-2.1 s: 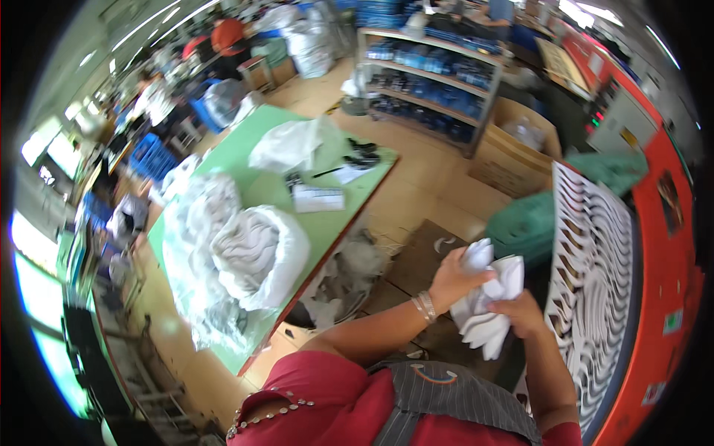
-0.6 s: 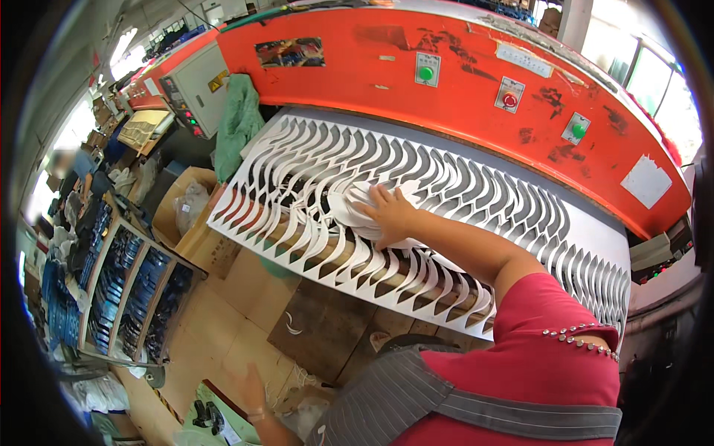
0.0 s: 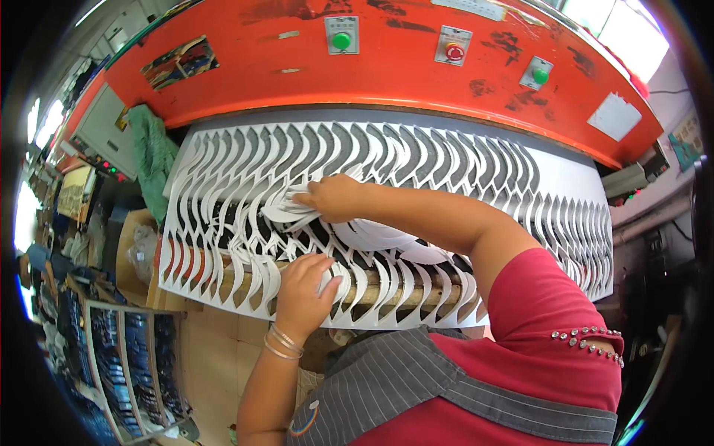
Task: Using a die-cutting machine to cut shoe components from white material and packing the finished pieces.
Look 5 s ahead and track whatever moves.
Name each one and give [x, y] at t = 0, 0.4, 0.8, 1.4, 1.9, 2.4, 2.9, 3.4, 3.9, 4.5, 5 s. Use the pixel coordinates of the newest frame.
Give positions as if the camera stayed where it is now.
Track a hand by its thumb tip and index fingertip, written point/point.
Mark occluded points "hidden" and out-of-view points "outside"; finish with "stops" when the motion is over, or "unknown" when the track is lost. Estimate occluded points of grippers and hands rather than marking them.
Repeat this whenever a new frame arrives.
thick stack of white curved cut pieces: [299, 203] [312, 144] [486, 127] [481, 157] [496, 163] [502, 165] [551, 211] outside outside outside hidden
smaller stack of white curved cut pieces: [374, 236] [374, 236] [410, 191] [517, 169] [486, 263] [485, 337] outside outside hidden hidden hidden
left hand: [336, 278]/[329, 260] [362, 236]/[379, 215] [368, 223]/[384, 207] [393, 232]/[389, 208] [446, 279]/[440, 252] [438, 270]/[433, 255] outside/[330, 440] outside outside outside outside
right hand: [324, 216]/[299, 198] [344, 162]/[333, 128] [485, 140]/[491, 119] [485, 157]/[488, 147] [498, 165]/[498, 154] [503, 168]/[497, 159] [561, 216]/[533, 191] outside outside outside outside

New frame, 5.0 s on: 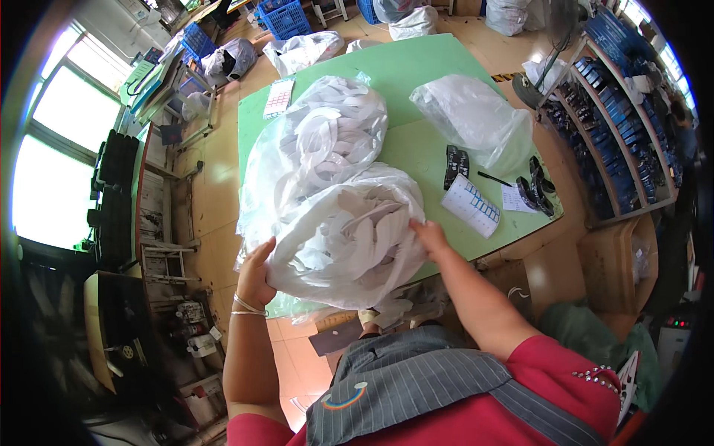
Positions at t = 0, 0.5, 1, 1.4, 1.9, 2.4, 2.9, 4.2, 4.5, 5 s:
white sack with black handwriting: [348, 240] [320, 192] [298, 244] [365, 242] [371, 246] [473, 287] [464, 306] [337, 362] [368, 323] [348, 442]
clear plastic bag of white cut pieces: [326, 136] [326, 136] [326, 136] [326, 136] [326, 136] [320, 160] [310, 132] [251, 225] [287, 189] [273, 174]
left hand: [269, 246]/[274, 242] [140, 207]/[146, 186] [200, 173]/[193, 163] [331, 273]/[308, 184] [375, 317]/[392, 288] [282, 215]/[293, 235] [240, 122]/[256, 124] [188, 231]/[189, 215] [210, 324]/[172, 218] [278, 278]/[252, 205]
right hand: [407, 220]/[409, 226] [568, 125]/[554, 117] [352, 291]/[374, 229] [401, 243]/[404, 188] [384, 300]/[422, 241] [484, 412]/[488, 386] [532, 373]/[518, 348] [312, 205]/[353, 209] [327, 209]/[361, 206] [291, 297]/[267, 269]

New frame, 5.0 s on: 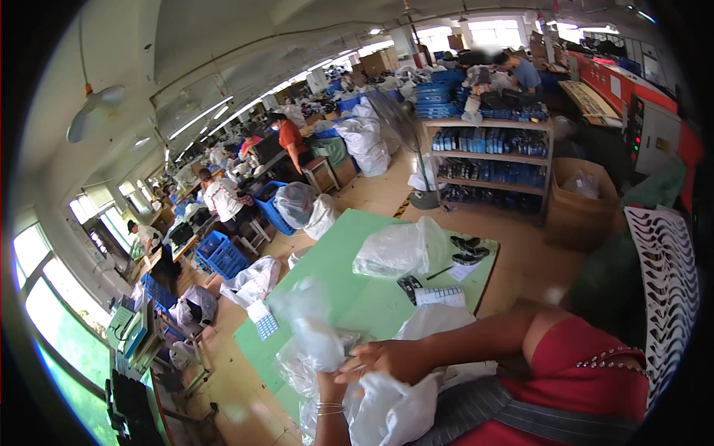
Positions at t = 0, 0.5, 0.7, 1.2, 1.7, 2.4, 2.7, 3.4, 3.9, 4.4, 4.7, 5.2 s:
white sack with black handwriting: [430, 357] [434, 352] [424, 357] [395, 417] [417, 391] [432, 366] [430, 362] [431, 349] [424, 350] [424, 344] [439, 352] [431, 341]
clear plastic bag of white cut pieces: [318, 340] [357, 373] [368, 392] [350, 416] [362, 433] [368, 421] [369, 419] [379, 409] [383, 407] [370, 403] [377, 393] [379, 397]
left hand: [358, 371]/[322, 346] [364, 390]/[346, 386] [393, 389]/[392, 387] [394, 411]/[386, 407] [370, 350]/[360, 347] [367, 369]/[364, 366] [374, 360]/[372, 357] [426, 434]/[420, 440] [344, 397]/[352, 381] [400, 359]/[385, 344] [371, 353]/[377, 355] [368, 345]/[377, 343]
right hand: [372, 380]/[349, 375] [386, 341]/[385, 334] [369, 353]/[366, 346] [355, 419]/[342, 413] [380, 398]/[377, 394] [400, 353]/[407, 361] [396, 324]/[399, 330] [380, 312]/[392, 312] [370, 329]/[387, 321] [364, 384]/[359, 365] [380, 325]/[370, 315] [408, 367]/[402, 364]

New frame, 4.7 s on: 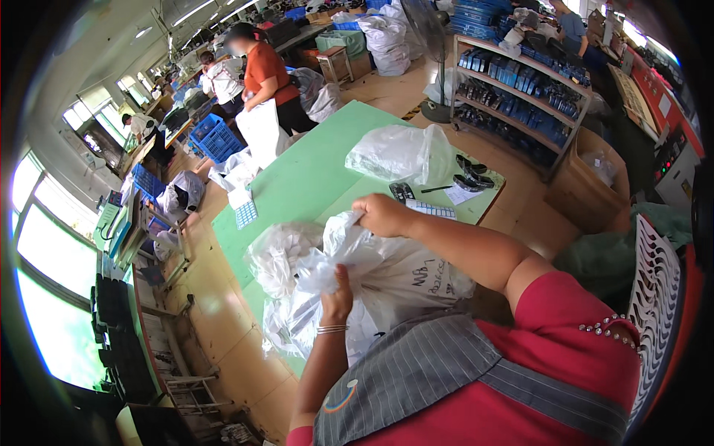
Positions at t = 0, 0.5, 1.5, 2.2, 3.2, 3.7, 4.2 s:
white sack with black handwriting: [413, 279] [411, 259] [402, 279] [409, 260] [397, 252] [383, 293] [390, 256]
clear plastic bag of white cut pieces: [335, 312] [335, 317] [322, 307] [322, 315] [329, 309] [327, 303] [317, 308]
left hand: [337, 262]/[345, 264] [336, 251]/[348, 250] [336, 270]/[335, 259] [366, 301]/[370, 299] [374, 299]/[365, 302] [375, 279]/[367, 289] [374, 326]/[366, 322]
right hand: [352, 231]/[343, 216] [376, 286]/[370, 281] [322, 259]/[338, 262] [326, 290]/[331, 272] [330, 230]/[331, 227] [358, 180]/[363, 180] [327, 209]/[333, 210]

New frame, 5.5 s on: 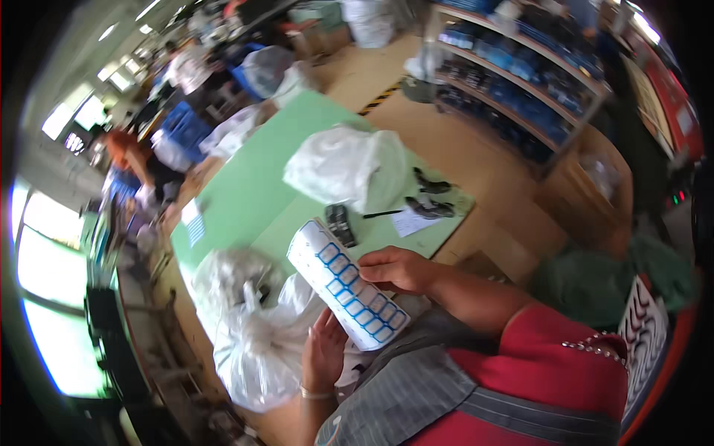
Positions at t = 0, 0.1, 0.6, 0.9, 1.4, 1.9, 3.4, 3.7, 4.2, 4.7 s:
clear plastic bag of white cut pieces: [257, 359] [257, 359] [257, 359] [257, 359] [257, 359] [257, 359] [257, 359] [257, 359] [257, 359] [263, 375]
sheet of blue-bordered labels: [346, 285] [336, 318] [328, 361] [329, 372] [313, 370] [314, 364] [349, 310] [377, 254] [386, 261] [386, 261]
left hand: [313, 333]/[329, 314] [291, 348]/[327, 322] [305, 388]/[314, 359] [317, 414]/[322, 372] [336, 399]/[320, 377] [335, 395]/[325, 385] [343, 359]/[339, 343] [351, 370]/[353, 361] [261, 411]/[285, 392] [266, 398]/[259, 385]
right hand: [358, 268]/[347, 275] [345, 311]/[331, 317] [342, 379]/[327, 375] [363, 393]/[333, 380] [353, 385]/[338, 374] [341, 377]/[333, 368] [357, 296]/[363, 324] [371, 256]/[379, 276] [264, 356]/[263, 350] [257, 399]/[253, 394]

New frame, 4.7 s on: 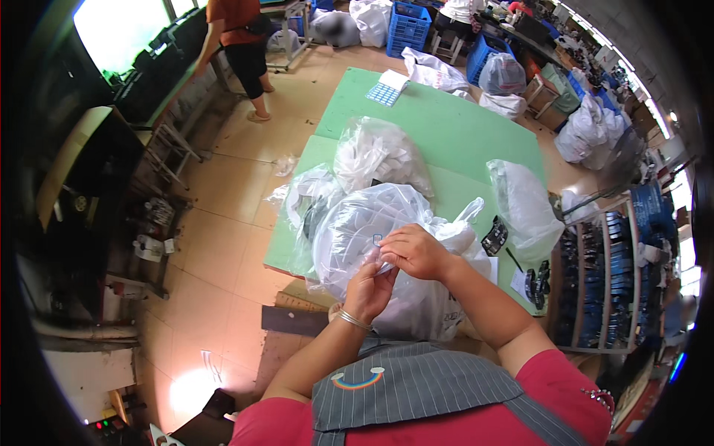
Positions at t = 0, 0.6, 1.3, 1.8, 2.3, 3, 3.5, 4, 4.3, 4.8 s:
white sack with black handwriting: [424, 295] [424, 295] [441, 293] [313, 287] [145, 280] [249, 210] [297, 167] [297, 167] hidden hidden
clear plastic bag of white cut pieces: [363, 234] [366, 230] [398, 265] [238, 279] [158, 342] [235, 257] [268, 203] [268, 203] [268, 203] hidden
left hand: [380, 261]/[383, 243] [377, 269]/[386, 266] [380, 269]/[373, 265] [144, 344]/[142, 342] [120, 356]/[120, 351] [197, 247]/[198, 241] [238, 326]/[239, 325] [229, 261]/[230, 266] [282, 224]/[286, 223] [357, 182]/[362, 177]
right hand: [390, 255]/[388, 247] [428, 249]/[448, 207] [485, 266]/[501, 243] [118, 228]/[134, 199] [106, 270]/[94, 260] [192, 201]/[188, 192] [284, 294]/[284, 290] [352, 299]/[359, 294] [339, 341]/[345, 332] [353, 400]/[356, 395]

